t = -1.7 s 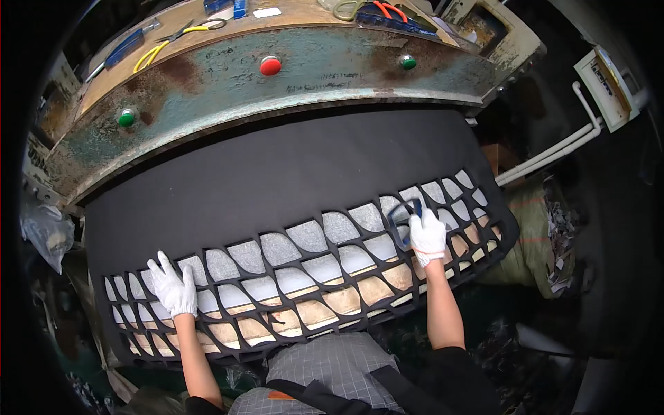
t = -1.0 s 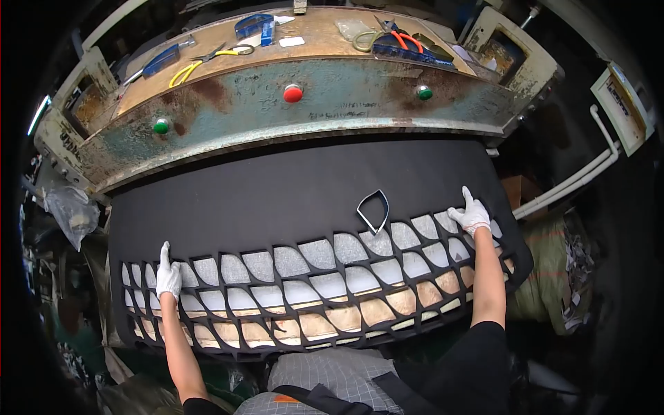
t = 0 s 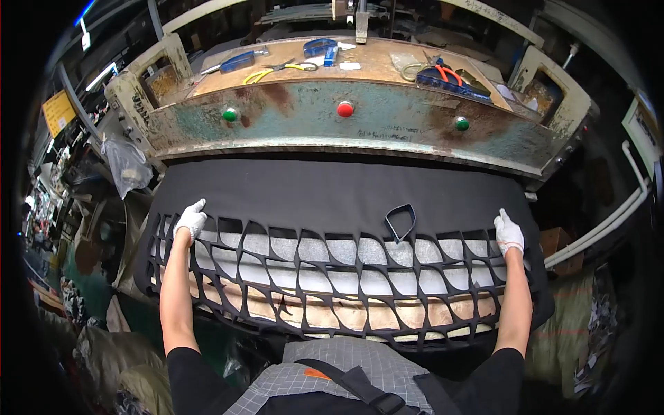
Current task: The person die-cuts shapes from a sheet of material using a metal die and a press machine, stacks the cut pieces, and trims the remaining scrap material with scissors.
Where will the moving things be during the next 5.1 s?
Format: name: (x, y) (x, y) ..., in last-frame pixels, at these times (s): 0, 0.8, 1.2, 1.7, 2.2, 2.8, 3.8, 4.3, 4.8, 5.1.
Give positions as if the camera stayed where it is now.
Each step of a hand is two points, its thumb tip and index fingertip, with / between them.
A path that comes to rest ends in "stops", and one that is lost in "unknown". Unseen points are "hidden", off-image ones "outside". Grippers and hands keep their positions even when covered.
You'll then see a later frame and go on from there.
curved metal cutting die: (400, 222) (400, 222) (400, 222) (400, 222) (379, 257) (215, 209) (229, 204) (167, 227) (164, 229) (169, 220)
large black sheet with cutouts: (342, 223) (339, 252) (365, 248) (351, 250) (280, 246) (255, 232) (247, 235) stops
left hand: (203, 219)/(204, 203) (203, 260)/(204, 243) (256, 241)/(253, 222) (205, 256)/(190, 242) (155, 231)/(146, 230) (150, 222)/(149, 222) (166, 205)/(163, 194) (143, 232)/(143, 214) (153, 238)/(155, 232) (158, 228)/(159, 223)
right hand: (498, 218)/(502, 210) (502, 255)/(507, 245) (498, 236)/(511, 224) (537, 241)/(542, 257) (401, 255)/(408, 254) (158, 208)/(163, 186) (234, 207)/(242, 189) (164, 228)/(173, 217) (158, 240)/(158, 231) (161, 228)/(161, 217)

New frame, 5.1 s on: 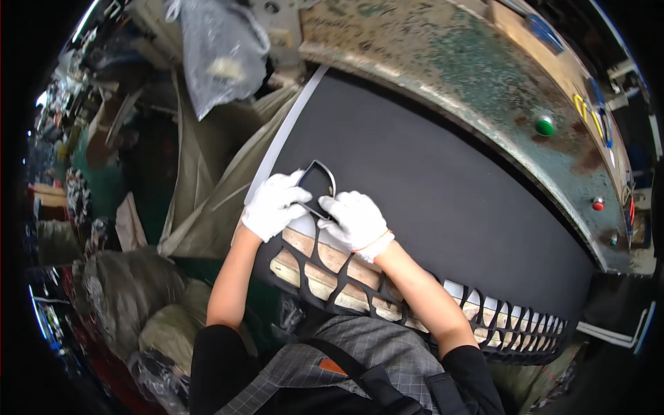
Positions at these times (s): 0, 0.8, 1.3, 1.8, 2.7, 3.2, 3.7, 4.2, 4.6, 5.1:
curved metal cutting die: (315, 188) (364, 97) stops
large black sheet with cutouts: (425, 223) (425, 223) (425, 223) (461, 166) (469, 159) (458, 158) (488, 167) (488, 167) (481, 161) (453, 169)
sliding wooden press table with white cutting board: (389, 285) (389, 285) (389, 285) (466, 183) (466, 181) (441, 166) (483, 185) (483, 185) (469, 172) (436, 185)
left hand: (301, 208)/(304, 197) (550, 151)/(566, 117) (480, 191)/(474, 165) (476, 208)/(458, 199) outside (455, 209)/(441, 206) (511, 182)/(511, 156) (529, 185)/(523, 164) (482, 195)/(468, 182) (460, 236)/(442, 221)
right hand: (322, 223)/(323, 198) (620, 232)/(616, 239) (592, 222)/(600, 219) (526, 232)/(534, 224) (525, 224)/(526, 219) (523, 236)/(521, 230) (603, 238)/(608, 238) (609, 237)/(617, 234) (498, 225)/(501, 218) (471, 246)/(478, 250)

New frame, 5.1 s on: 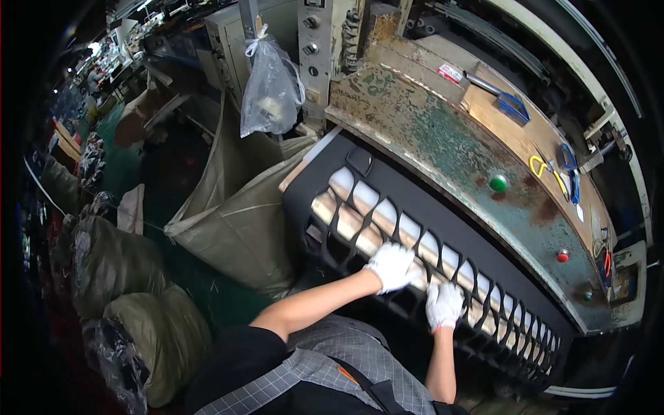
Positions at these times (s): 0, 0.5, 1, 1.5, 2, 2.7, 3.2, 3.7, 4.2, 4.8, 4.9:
curved metal cutting die: (359, 161) (359, 161) (317, 228) (320, 231) (324, 234) (312, 289) (411, 294) (398, 314) (407, 299) (413, 286) (397, 274)
large black sheet with cutouts: (425, 223) (384, 259) stops
sliding wooden press table with white cutting board: (410, 237) (353, 303) stops
left hand: (420, 271)/(406, 260) (316, 28)/(306, 32) (302, 71)/(299, 49) (316, 209)/(315, 208) (314, 209)/(312, 208) (295, 283)/(310, 253) (336, 279)/(322, 260) (285, 255)/(269, 226) (278, 251)/(272, 215) (291, 229)/(282, 222) (270, 213)/(271, 202)
right hand: (431, 287)/(439, 292) (364, 245)/(376, 234) (317, 209)/(320, 204) (318, 211)/(326, 210) (313, 216)/(319, 214) (302, 286)/(292, 269) (408, 297)/(418, 281) (512, 188)/(516, 178) (382, 290)/(366, 271) (411, 279)/(416, 269) (398, 274)/(405, 261)

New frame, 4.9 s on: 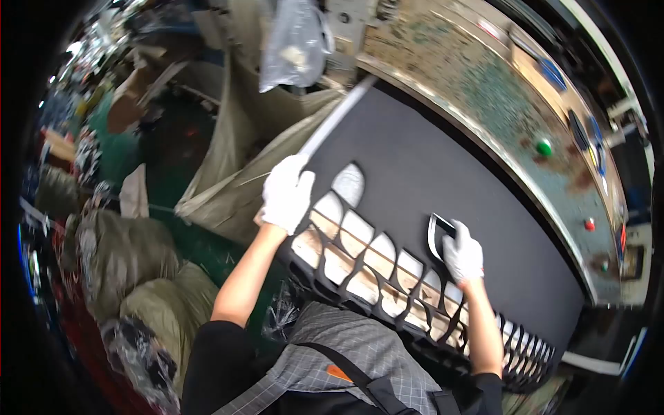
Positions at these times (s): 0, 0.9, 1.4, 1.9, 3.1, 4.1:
curved metal cutting die: (442, 237) (381, 203) (427, 123) stops
left hand: (308, 177)/(308, 164) (369, 177)/(384, 166) (510, 205)/(523, 177) (551, 180)/(565, 153) (336, 184)/(324, 187) (553, 160)/(561, 143)
right hand: (449, 238)/(455, 223) (376, 220)/(404, 179) (562, 206)/(579, 208) (603, 264)/(609, 283) (595, 283)/(597, 284) (612, 268)/(607, 269)

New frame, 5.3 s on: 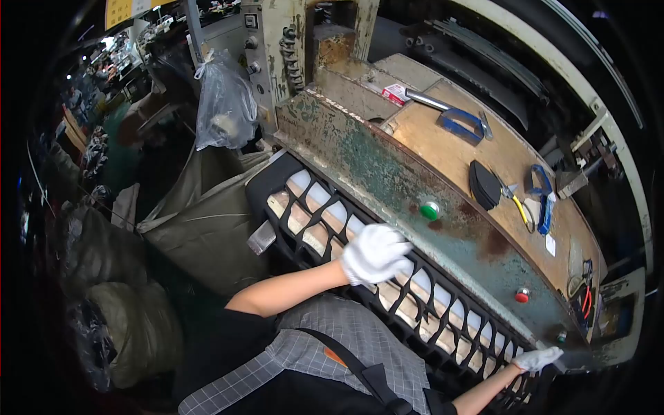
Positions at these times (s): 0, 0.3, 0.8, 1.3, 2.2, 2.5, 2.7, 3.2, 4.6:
curved metal cutting die: (327, 189) (327, 189) (327, 189) (277, 237) (247, 302) (250, 311) (251, 309) (306, 301) (302, 308)
large black sheet with cutouts: (394, 265) (388, 253) (370, 271) (331, 289) stops
sliding wooden press table with white cutting board: (394, 285) (382, 260) (368, 273) (320, 339) stops
stack of black cut pieces: hidden hidden hidden hidden hidden hidden hidden (237, 287) (442, 140)
left hand: (404, 260)/(403, 246) (366, 270)/(363, 255) (339, 293)/(334, 288) (256, 220)/(265, 210) (252, 304)/(277, 285) (261, 306)/(273, 289) (262, 300)/(272, 285) (246, 248)/(265, 252) (256, 280)/(262, 256)
right hand: (552, 347)/(560, 346) (415, 313)/(427, 305) (382, 321)/(392, 327) (254, 241)/(274, 226) (246, 304)/(244, 274) (252, 305)/(249, 290) (254, 302)/(255, 290) (260, 290)/(260, 275) (304, 297)/(312, 282)

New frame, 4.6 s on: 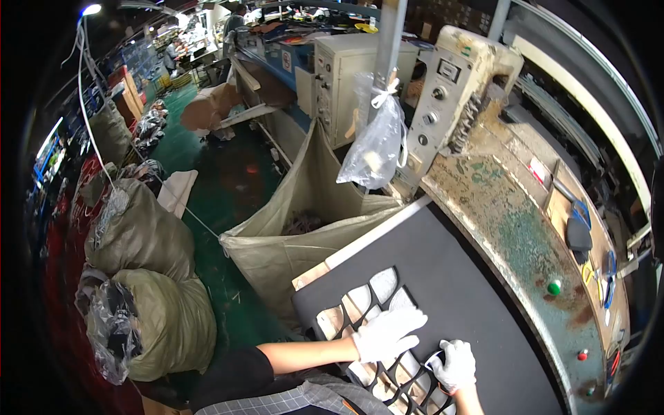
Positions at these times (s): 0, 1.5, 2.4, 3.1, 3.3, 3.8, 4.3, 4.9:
curved metal cutting die: (438, 365) (413, 319) (441, 279) stops
large black sheet with cutouts: (456, 332) (456, 332) (456, 332) (456, 332) (456, 332) (456, 332) (495, 390) (474, 347)
sliding wooden press table with white cutting board: (405, 373) (405, 373) (405, 373) (405, 373) (405, 373) (405, 373) (495, 393) (453, 360)
left hand: (413, 342)/(422, 318) (419, 318)/(426, 308) (555, 304)/(572, 282) (400, 273)/(374, 243) (389, 277)/(379, 261) (405, 286)/(406, 270) (448, 346)/(444, 336) (428, 365)/(418, 356)
right hand: (441, 355)/(450, 341) (437, 338)/(459, 317) unknown

